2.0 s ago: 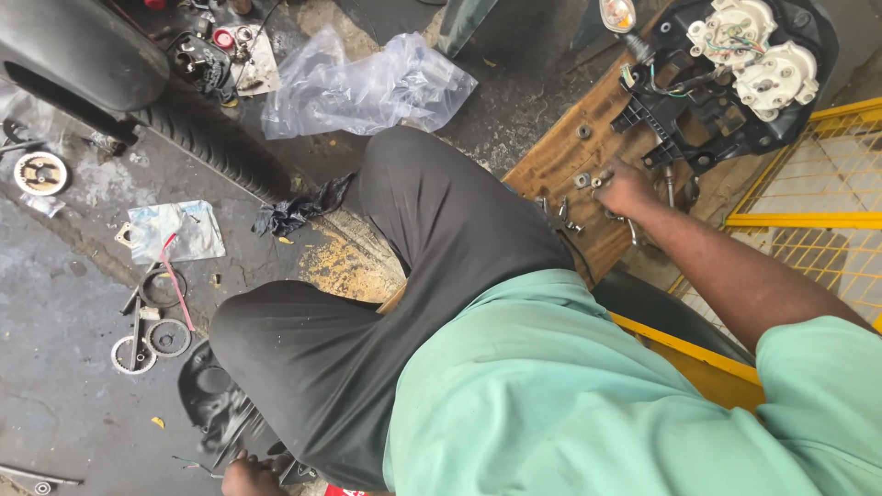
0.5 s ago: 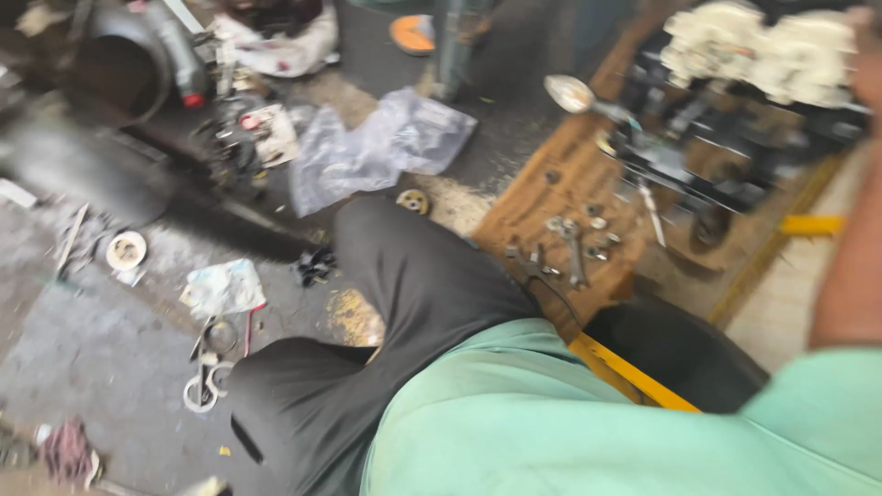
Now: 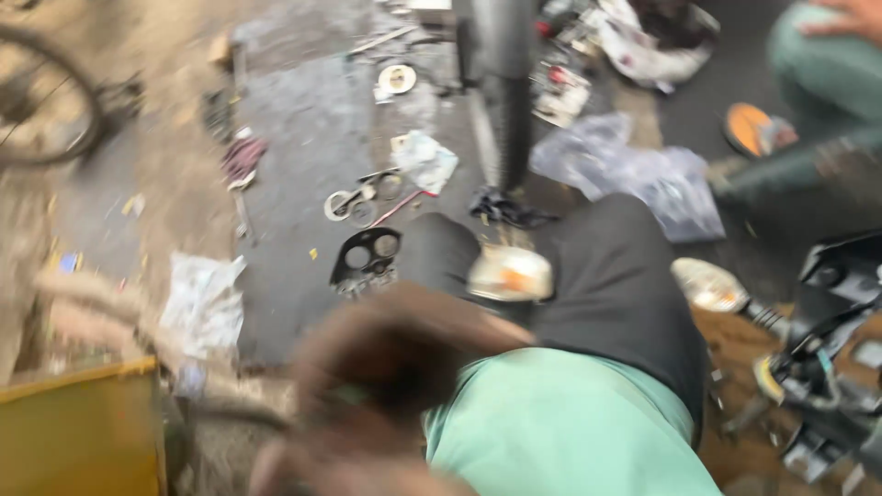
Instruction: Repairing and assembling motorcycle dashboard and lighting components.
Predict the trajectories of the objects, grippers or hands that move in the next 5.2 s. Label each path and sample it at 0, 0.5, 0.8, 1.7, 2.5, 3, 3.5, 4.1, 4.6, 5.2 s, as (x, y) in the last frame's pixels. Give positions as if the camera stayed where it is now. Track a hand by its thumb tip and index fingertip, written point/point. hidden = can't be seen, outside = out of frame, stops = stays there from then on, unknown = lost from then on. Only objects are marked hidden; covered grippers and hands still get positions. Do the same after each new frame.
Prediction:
black dashboard housing with white gauges: (823, 348) (570, 237) (502, 221) (380, 258) (388, 238) (388, 238) (405, 235) (418, 235) (416, 233) (409, 232)
clear turn signal with wire: (510, 273) (371, 366) (358, 315) (498, 270) (459, 272) hidden hidden (667, 312) (646, 273) (612, 280)
left hand: (422, 399)/(424, 332) outside/(398, 477) (324, 209)/(398, 199) (403, 189)/(430, 181) (426, 197)/(467, 180) (428, 195)/(475, 182) (465, 234)/(465, 217) (471, 265)/(481, 239) (474, 263)/(480, 242) (475, 261)/(471, 250)

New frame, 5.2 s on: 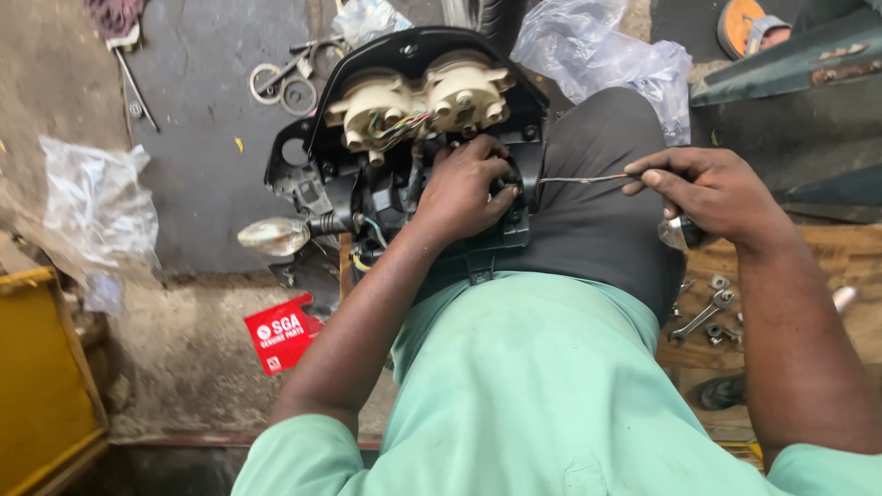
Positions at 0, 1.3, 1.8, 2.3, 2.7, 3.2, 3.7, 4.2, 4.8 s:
black dashboard housing with white gauges: (425, 152) (429, 146) (429, 146) (417, 137) (405, 141) (429, 143) (458, 149) (451, 155) (451, 155)
clear turn signal with wire: (675, 231) (627, 184) (597, 184) (583, 184) (613, 179) (616, 173) (621, 187) (617, 180) (617, 180)
small metal washer: hidden hidden hidden hidden hidden hidden hidden (446, 147) (441, 172)
left hand: (512, 196)/(506, 182) (409, 155)/(413, 169) (430, 166)/(418, 124) (389, 143)/(411, 163) (394, 157)/(402, 185) (410, 161)/(412, 181) (440, 156)/(451, 173) (430, 157)/(442, 179) (426, 158)/(445, 171)
right hand: (646, 178)/(630, 169) (624, 214)/(630, 148) (611, 213)/(597, 157) (608, 207)/(617, 149) (761, 273)/(771, 265) (733, 273)/(746, 260) (746, 153)/(751, 140) (462, 152)/(467, 143) (446, 191)/(453, 186)

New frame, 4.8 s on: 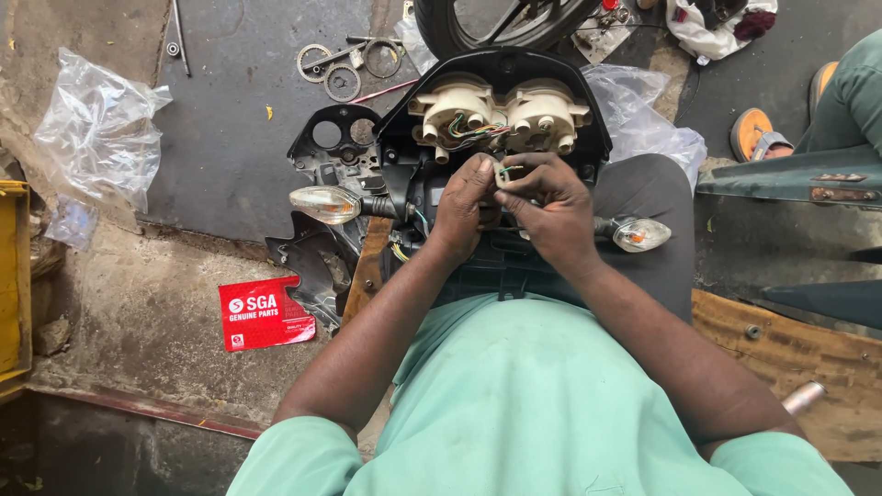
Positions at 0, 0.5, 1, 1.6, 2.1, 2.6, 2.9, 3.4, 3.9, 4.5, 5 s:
clear turn signal with wire: (638, 234) (638, 234) (638, 234) (638, 234) (638, 234) (642, 212) (655, 215) (663, 216) (661, 220) (652, 235) (677, 245)
left hand: (484, 159)/(497, 176) (491, 162)/(503, 171) (494, 171)/(512, 176) (474, 170)/(486, 173) (494, 173)/(496, 190) (552, 205)/(537, 203) (562, 230)/(552, 208) (559, 226)/(556, 212) (542, 233)/(567, 213) (547, 233)/(565, 216) (554, 244)/(562, 221)
right hand: (501, 194)/(509, 191) (500, 189)/(516, 166) (515, 176)/(521, 171) (508, 210)/(528, 153) (548, 225)/(552, 214) (620, 242)/(649, 175) (632, 239)/(646, 190) (641, 237)/(666, 192) (637, 235)/(666, 194) (628, 257)/(654, 215) (568, 248)/(598, 217)

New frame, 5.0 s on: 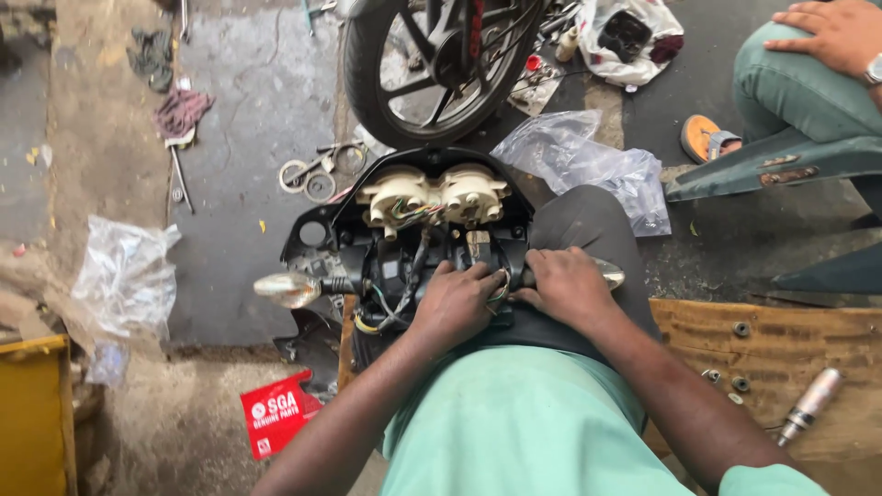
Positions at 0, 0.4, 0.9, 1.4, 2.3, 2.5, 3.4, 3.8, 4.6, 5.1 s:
clear turn signal with wire: (604, 276) (617, 284) (521, 305) (530, 304) (533, 312) (534, 313) (527, 310) (525, 310) (528, 310) (527, 302)
left hand: (498, 298)/(501, 275) (504, 304)/(505, 283) (478, 309)/(475, 298) (480, 305)/(479, 290) (495, 307)/(492, 297) (496, 308)/(493, 297) (499, 306)/(492, 292) (498, 304)/(491, 290) (499, 304)/(494, 288) (489, 304)/(486, 286)
right hand: (515, 298)/(534, 264) (511, 303)/(511, 256) (491, 316)/(490, 276) (499, 318)/(497, 273) (507, 322)/(508, 277) (508, 323)/(510, 279) (517, 326)/(523, 266) (515, 328)/(519, 269) stops

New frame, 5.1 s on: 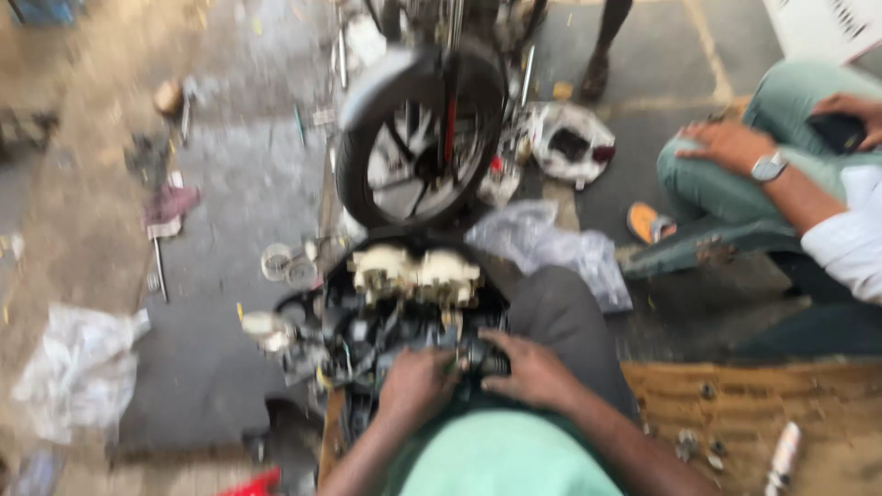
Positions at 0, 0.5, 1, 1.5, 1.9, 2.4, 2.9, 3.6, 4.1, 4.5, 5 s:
black dashboard housing with white gauges: (413, 317) (400, 300) (401, 303) (402, 300) (401, 306) (399, 311) (397, 307) (406, 315) (389, 289) stops
clear turn signal with wire: (496, 362) (505, 365) (490, 363) (488, 366) (498, 365) (537, 381) (507, 363) (514, 390) (500, 386) (490, 387) (486, 382)
left hand: (461, 369)/(457, 352) (452, 360)/(449, 344) (450, 355)/(447, 345) (453, 359)/(450, 348) (449, 359)/(437, 353) (447, 360)/(437, 359) (448, 360)/(434, 363) (452, 368)/(452, 360) (455, 355)/(452, 339) stops
right hand: (485, 387)/(483, 331) (483, 380)/(490, 348) (479, 374)/(484, 345) (477, 378)/(482, 351) (471, 379)/(481, 354) (483, 349)/(486, 330) (449, 383)/(448, 349) (484, 366)/(484, 333) (695, 402)/(709, 386) (703, 455)/(713, 455) (707, 438)/(714, 438)

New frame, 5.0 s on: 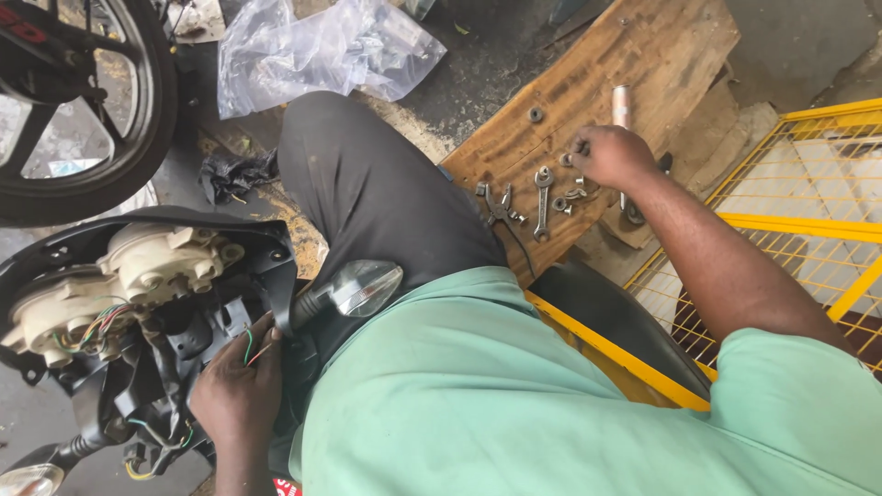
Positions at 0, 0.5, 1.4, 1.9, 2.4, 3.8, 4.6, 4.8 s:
black dashboard housing with white gauges: (158, 331) (158, 335) (179, 317) (219, 325) (201, 328) stops
clear turn signal with wire: (361, 288) (364, 288) (382, 278) (398, 267) (398, 267) (398, 267) (398, 267) (394, 260)
small metal nut: (566, 160) (566, 160) hidden hidden (421, 113) (195, 395) hidden hidden
left hand: (276, 331)/(263, 317) (277, 332)/(264, 317) (273, 338)/(256, 325) (235, 366)/(250, 352) (225, 363)/(244, 347) (217, 371)/(234, 353) (237, 372)/(231, 363) (224, 369)/(226, 367)
right hand: (573, 157)/(579, 150) (593, 160)/(597, 156) (538, 173)/(551, 152) (550, 150)/(564, 143) (415, 118)/(407, 107) (203, 389)/(191, 384) (263, 341)/(238, 304) (379, 333)/(331, 286)

